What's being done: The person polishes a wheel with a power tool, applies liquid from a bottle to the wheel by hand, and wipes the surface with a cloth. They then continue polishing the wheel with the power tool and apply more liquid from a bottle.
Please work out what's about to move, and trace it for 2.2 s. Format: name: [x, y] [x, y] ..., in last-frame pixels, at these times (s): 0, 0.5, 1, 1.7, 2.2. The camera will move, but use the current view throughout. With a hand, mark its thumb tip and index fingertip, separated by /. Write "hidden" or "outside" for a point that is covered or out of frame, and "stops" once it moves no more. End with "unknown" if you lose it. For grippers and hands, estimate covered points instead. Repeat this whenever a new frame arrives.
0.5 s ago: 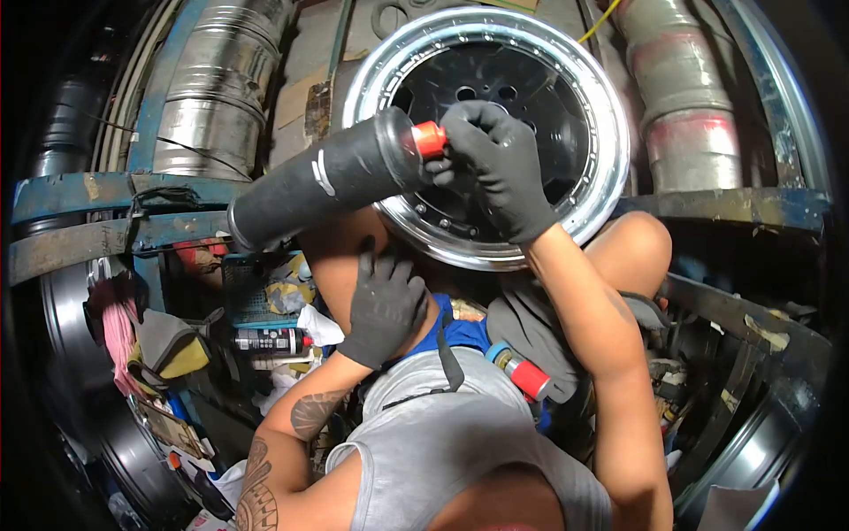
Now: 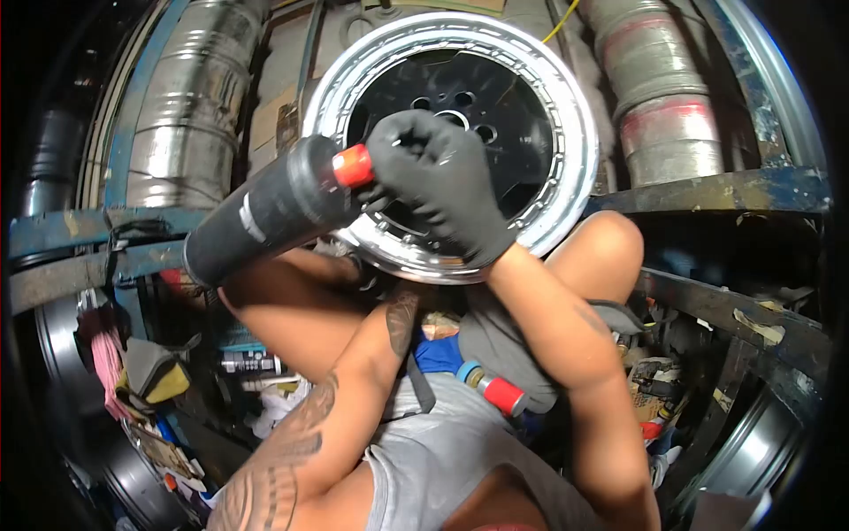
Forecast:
black spray bottle with red cap: [276, 208] [304, 178] [299, 216] [334, 152] [355, 152]
yellow and gray microfiber cloth: hidden hidden [302, 330] [321, 323] [332, 309]
left hand: [444, 311]/[438, 307] [444, 299]/[445, 298] [224, 321]/[250, 314] [233, 316]/[235, 314] [370, 386]/[363, 372]
right hand: [371, 153]/[370, 146] [375, 146]/[378, 135] [397, 151]/[403, 135] [476, 102]/[465, 96] [482, 102]/[475, 93]

